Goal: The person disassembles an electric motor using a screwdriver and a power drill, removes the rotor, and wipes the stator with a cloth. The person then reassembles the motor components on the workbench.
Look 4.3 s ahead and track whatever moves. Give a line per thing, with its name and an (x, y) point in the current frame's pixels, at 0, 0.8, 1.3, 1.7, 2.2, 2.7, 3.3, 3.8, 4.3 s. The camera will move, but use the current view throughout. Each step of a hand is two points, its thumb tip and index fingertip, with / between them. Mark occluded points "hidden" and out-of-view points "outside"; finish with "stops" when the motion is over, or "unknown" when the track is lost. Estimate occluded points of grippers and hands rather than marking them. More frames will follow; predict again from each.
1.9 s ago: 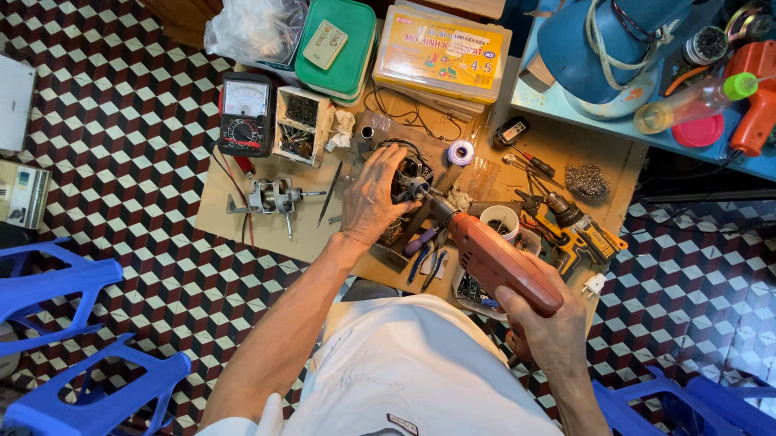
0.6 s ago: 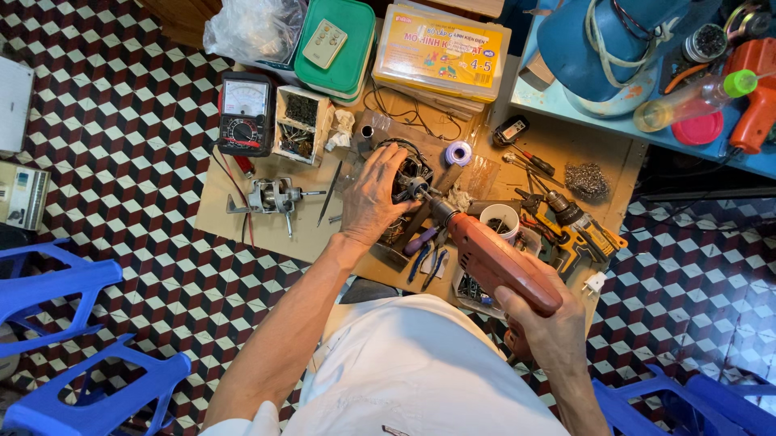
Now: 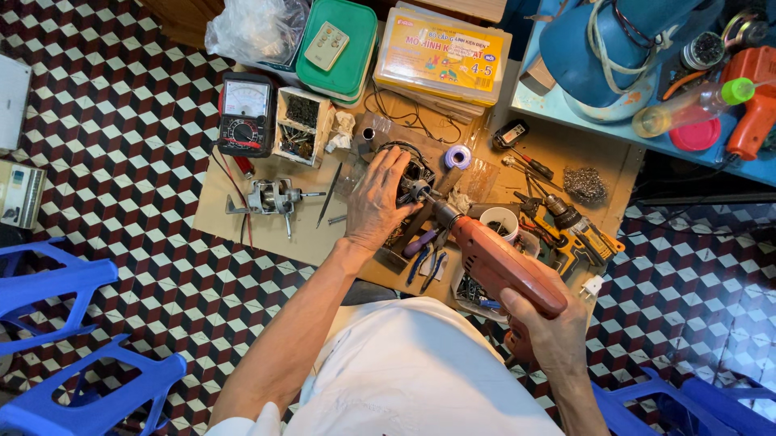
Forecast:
red-orange corded power drill: (503, 265) (504, 268) (508, 270) (512, 270) (505, 265) (499, 254) stops
left hand: (418, 210)/(408, 154) (418, 211)/(410, 154) (417, 207)/(408, 153) (418, 208)/(410, 155) (413, 207)/(369, 160) (419, 212)/(390, 149) stops
right hand: (509, 296)/(522, 261) (508, 300)/(525, 261) (513, 302)/(529, 264) (517, 302)/(530, 261) (510, 300)/(531, 258) (504, 287)/(525, 239) (498, 280)/(522, 240) stops

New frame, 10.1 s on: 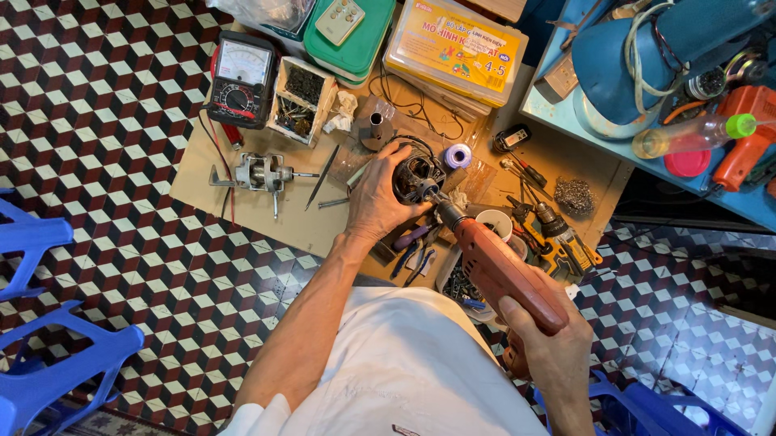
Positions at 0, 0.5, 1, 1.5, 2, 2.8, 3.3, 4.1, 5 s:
red-orange corded power drill: (506, 274) (505, 272) (506, 273) (509, 270) (514, 267) (515, 264) (516, 263) (518, 260) (520, 257)
left hand: (429, 208)/(407, 148) (428, 208)/(407, 148) (428, 210)/(403, 146) (414, 229)/(408, 213) (420, 208)/(403, 144) (419, 205)/(403, 144) (421, 205)/(402, 145) stops
right hand: (509, 302)/(529, 271) (506, 302)/(528, 270) (508, 307)/(528, 269) (512, 301)/(533, 265) (520, 296)/(539, 262) (520, 293)/(540, 258) (526, 292)/(545, 257) (528, 287)/(543, 254) (529, 286)/(543, 253)

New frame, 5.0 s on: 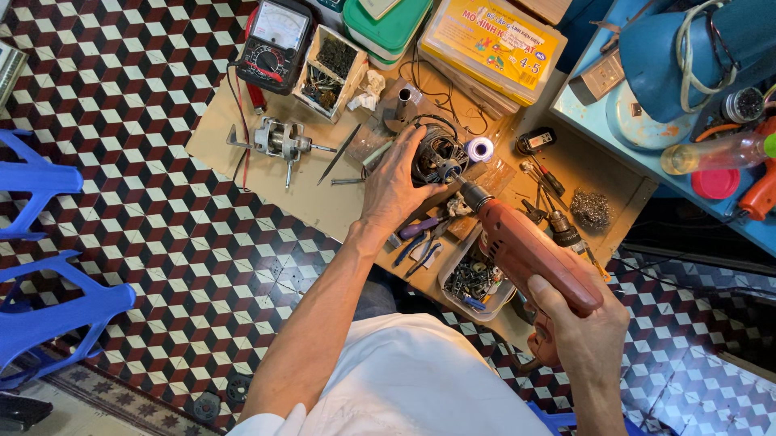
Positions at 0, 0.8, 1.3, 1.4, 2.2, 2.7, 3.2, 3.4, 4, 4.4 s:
left hand: (443, 192)/(423, 129) (442, 190)/(424, 128) (444, 190)/(423, 129) (444, 190)/(424, 129) (444, 184)/(422, 121) (511, 289)/(522, 266) (514, 288)/(529, 285) (513, 286)/(527, 283) (508, 286)/(528, 307) (443, 213)/(466, 223)

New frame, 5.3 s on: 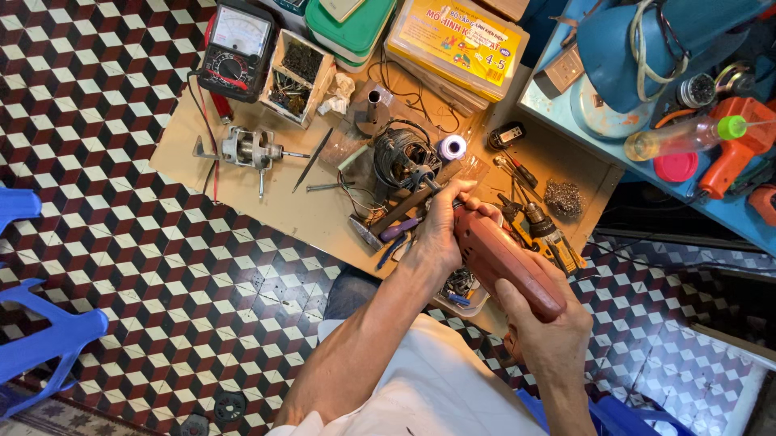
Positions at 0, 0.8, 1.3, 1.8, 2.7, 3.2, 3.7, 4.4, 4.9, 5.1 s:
red-orange corded power drill: (502, 262) (529, 279) (637, 359) (604, 345) (598, 307) (548, 277) (539, 259) stops
dark metal electric motor with wires: (404, 157) (404, 157) (404, 157) (404, 157) (404, 157) (404, 157) (409, 184) (402, 149) (396, 154) (380, 148)
left hand: (471, 178)/(460, 197) (436, 168)/(460, 185) (445, 182)/(464, 179) (441, 189)/(448, 194) (441, 201)/(450, 203) (421, 209)/(423, 203) (392, 193)/(442, 164) (412, 140)/(409, 130) (389, 99)/(405, 122) (386, 102)/(396, 122)
right hand: (505, 286)/(526, 256) (537, 303)/(548, 278) (647, 375)/(638, 363) (619, 355)/(607, 346) (615, 314)/(597, 303) (570, 280)/(553, 273) (550, 314)/(560, 316) (449, 231)/(455, 220) (446, 214)/(452, 207) (442, 266)/(438, 269)

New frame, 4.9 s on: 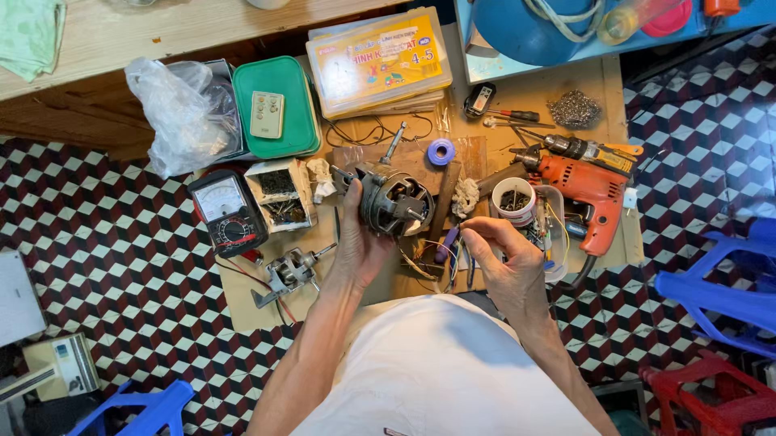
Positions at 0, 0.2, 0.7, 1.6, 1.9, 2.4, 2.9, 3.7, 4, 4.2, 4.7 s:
dark metal electric motor with wires: (393, 203) (388, 204) (370, 200) (380, 162) (374, 165) (380, 153) (394, 183) (409, 196) (400, 200) (409, 209) (416, 219)
purple-handled screwdriver: (453, 234) (453, 234) (453, 234) (453, 234) (453, 234) (459, 228) (469, 230) (506, 209) (478, 222) (461, 213) (468, 215)
left hand: (353, 187)/(379, 183) (353, 189)/(372, 187) (312, 175)/(352, 167) (315, 151)/(358, 144) (314, 162)/(350, 154) (313, 141)/(358, 136) (352, 151)/(385, 155) (378, 158)/(401, 167) (369, 171)/(385, 171) (383, 178)/(396, 184) (402, 202)/(401, 202)
right hand: (468, 239)/(468, 226) (499, 265)/(498, 265) (543, 270)/(543, 269) (551, 100)/(553, 95) (525, 81)/(531, 74) (461, 235)/(460, 240) (464, 246)/(475, 248) (507, 234)/(506, 224) (469, 225)/(469, 233) (454, 219)/(450, 226) (458, 208)/(456, 221)

